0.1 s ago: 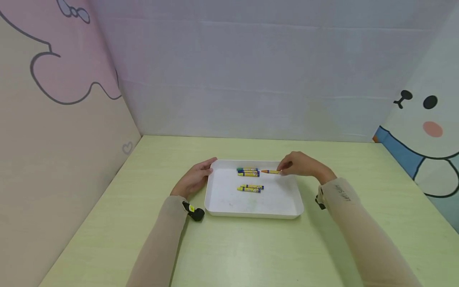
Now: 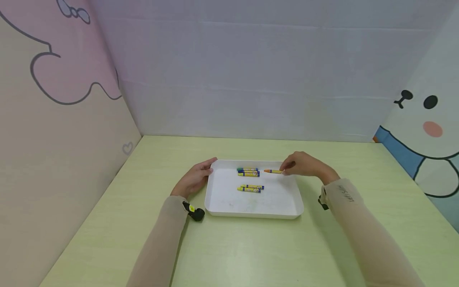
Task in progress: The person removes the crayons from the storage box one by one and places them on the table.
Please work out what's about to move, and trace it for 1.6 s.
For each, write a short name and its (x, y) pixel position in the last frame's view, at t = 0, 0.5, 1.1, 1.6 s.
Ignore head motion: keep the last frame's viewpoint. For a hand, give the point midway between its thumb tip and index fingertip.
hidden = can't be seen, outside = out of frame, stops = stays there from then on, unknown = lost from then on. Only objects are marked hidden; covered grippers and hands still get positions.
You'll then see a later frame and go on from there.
orange crayon: (275, 171) (286, 171) (298, 169) (302, 168)
right hand: (281, 173) (292, 173) (303, 172) (308, 172)

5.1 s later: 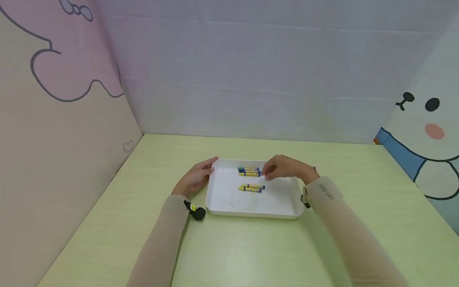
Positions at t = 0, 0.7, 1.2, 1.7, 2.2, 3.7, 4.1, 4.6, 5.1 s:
yellow crayon: (254, 186) (254, 186) (252, 186) (252, 186) (252, 184) (280, 172) (288, 172) (297, 172) (304, 172)
right hand: (263, 177) (257, 185) (259, 188) (259, 187) (259, 184) (287, 174) (294, 174) (302, 174) (308, 174)

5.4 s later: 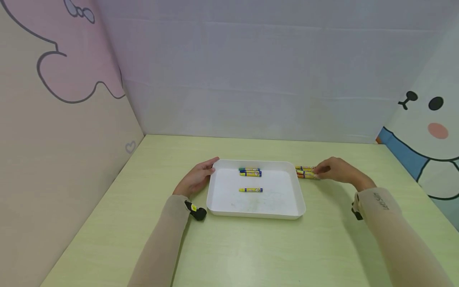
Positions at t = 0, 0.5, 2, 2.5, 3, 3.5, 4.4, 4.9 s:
right hand: (314, 176) (314, 179) (312, 177) (303, 168) (289, 168) (276, 170) (260, 180) (258, 187)

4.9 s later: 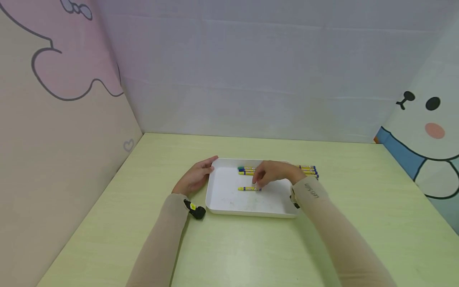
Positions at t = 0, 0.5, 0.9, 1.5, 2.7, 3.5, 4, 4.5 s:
yellow crayon: (250, 189) (250, 188) (249, 189) (249, 187) (259, 178) (273, 174) (286, 173) (296, 173)
right hand: (255, 186) (253, 189) (254, 190) (254, 188) (265, 179) (279, 176) (291, 175) (300, 175)

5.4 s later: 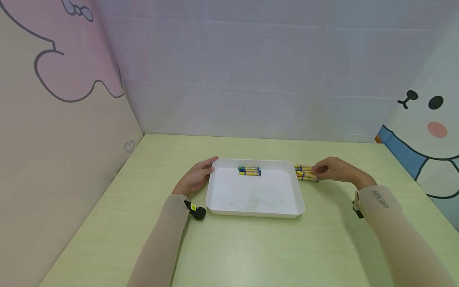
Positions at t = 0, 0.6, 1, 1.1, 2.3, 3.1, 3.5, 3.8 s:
right hand: (311, 177) (312, 181) (311, 182) (311, 182) (313, 182) (305, 168) (293, 165) (280, 164)

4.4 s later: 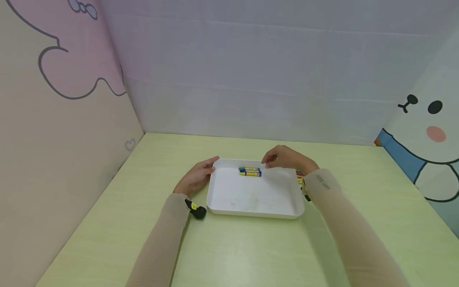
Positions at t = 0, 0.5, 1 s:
right hand: (263, 165) (257, 170) (255, 173)

